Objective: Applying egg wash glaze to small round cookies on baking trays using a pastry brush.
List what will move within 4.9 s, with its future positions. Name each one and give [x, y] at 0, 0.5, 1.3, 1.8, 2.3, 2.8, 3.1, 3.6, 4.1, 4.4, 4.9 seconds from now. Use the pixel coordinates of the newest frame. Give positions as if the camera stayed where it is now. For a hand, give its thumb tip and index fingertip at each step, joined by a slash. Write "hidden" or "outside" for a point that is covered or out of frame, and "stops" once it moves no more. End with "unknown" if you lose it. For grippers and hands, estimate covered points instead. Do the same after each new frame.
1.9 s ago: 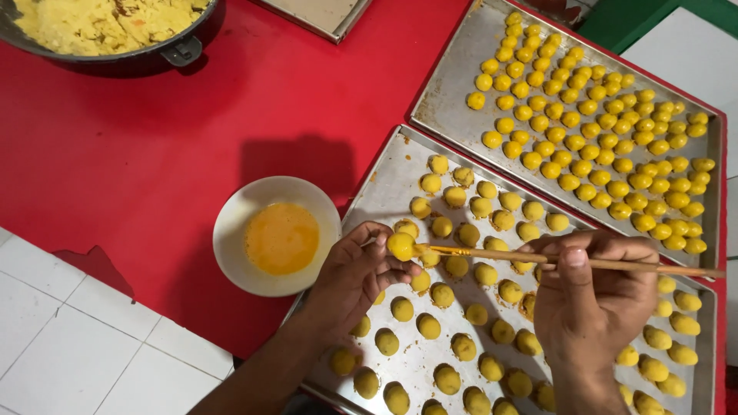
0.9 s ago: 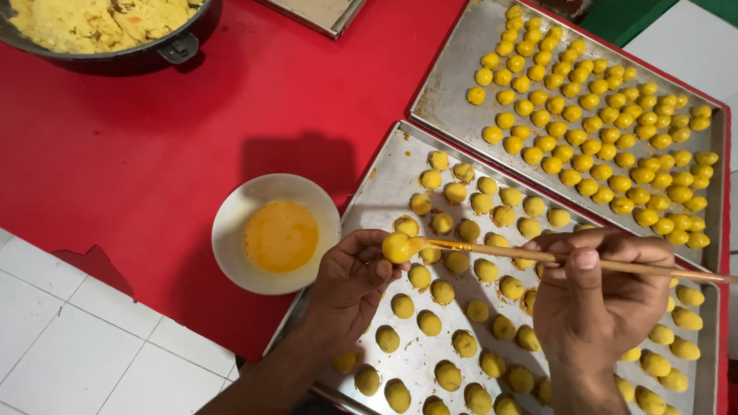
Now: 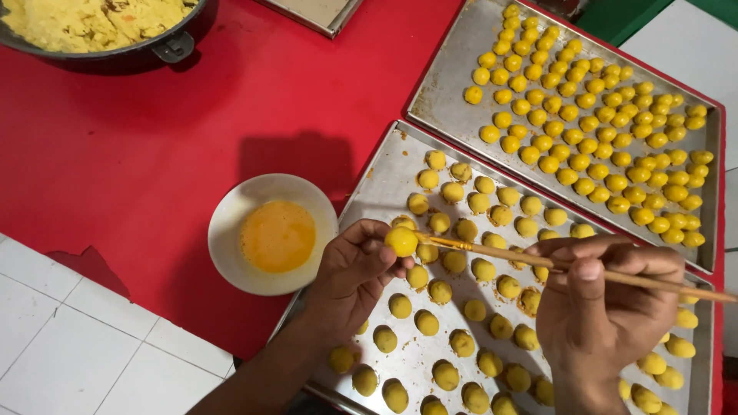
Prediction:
wooden-handled pastry brush: [574, 269] [571, 272] [568, 275] [578, 278] [584, 275] [582, 274] [579, 286] [585, 276] stops
small round yellow cookie: [401, 241] [399, 240] [400, 238] [403, 237] [406, 241] [404, 242] [406, 240] [406, 243] [409, 244] [413, 249] [413, 253]
left hand: [391, 254]/[385, 235] [389, 254]/[383, 235] [393, 252]/[385, 235] [395, 250]/[388, 235] [398, 254]/[390, 238] [395, 254]/[386, 240] [398, 251]/[388, 238] [395, 255]/[388, 242] [398, 256]/[391, 241] [402, 261]/[397, 242] [407, 269]/[397, 248]
right hand: [589, 254]/[617, 265] [589, 260]/[615, 271] [587, 264]/[614, 273] [595, 265]/[625, 275] [602, 258]/[633, 273] [593, 260]/[623, 269] [594, 276]/[631, 287] [602, 260]/[634, 276] [605, 264]/[639, 277] [610, 265]/[644, 281] [611, 260]/[640, 276]

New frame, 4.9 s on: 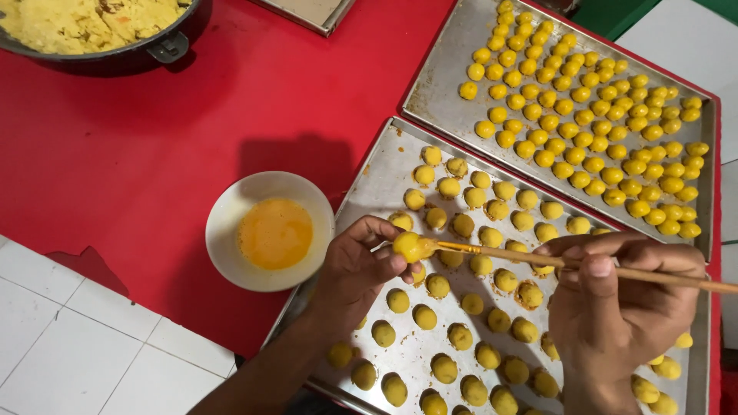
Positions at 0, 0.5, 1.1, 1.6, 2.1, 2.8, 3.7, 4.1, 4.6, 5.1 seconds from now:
wooden-handled pastry brush: [582, 266] [581, 279] [583, 273] [505, 245] [335, 220] [326, 210] [494, 194] [537, 210] [548, 233] [547, 223]
small round yellow cookie: [408, 247] [408, 242] [402, 262] [426, 272] hidden hidden [391, 237] [390, 238] [391, 239] [395, 250]
left hand: [402, 263]/[393, 242] [392, 251]/[404, 226] [382, 262]/[405, 244] [415, 273]/[421, 258] [406, 277]/[400, 260] [403, 269]/[404, 255] [382, 248]/[381, 232] [376, 248]/[383, 228] [384, 247]/[384, 229] [384, 262]/[382, 243]
right hand: [602, 249]/[631, 264] [600, 265]/[635, 277] [610, 260]/[645, 272] [477, 240]/[515, 236] [322, 229]/[334, 224] [316, 220]/[318, 206] [505, 172]/[520, 179] [546, 188]/[573, 195] [552, 209]/[592, 223] [557, 194]/[601, 210]

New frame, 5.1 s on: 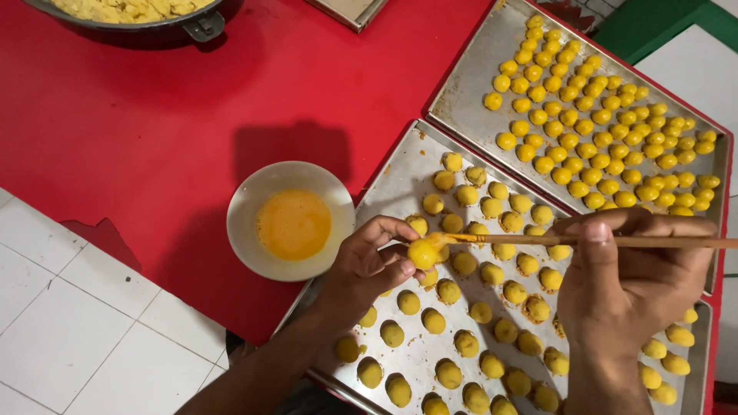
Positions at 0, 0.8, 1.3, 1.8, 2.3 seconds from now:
wooden-handled pastry brush: [583, 241] [588, 234] [585, 269] [597, 256] [599, 291]
left hand: [412, 264]/[409, 245] [417, 271]/[413, 245] [402, 251]/[404, 227] [404, 267]/[423, 247] [398, 252]/[416, 231]
right hand: [597, 214]/[642, 234] [593, 208]/[635, 227] [597, 248]/[647, 262] [623, 236]/[667, 257] [627, 278]/[675, 287]

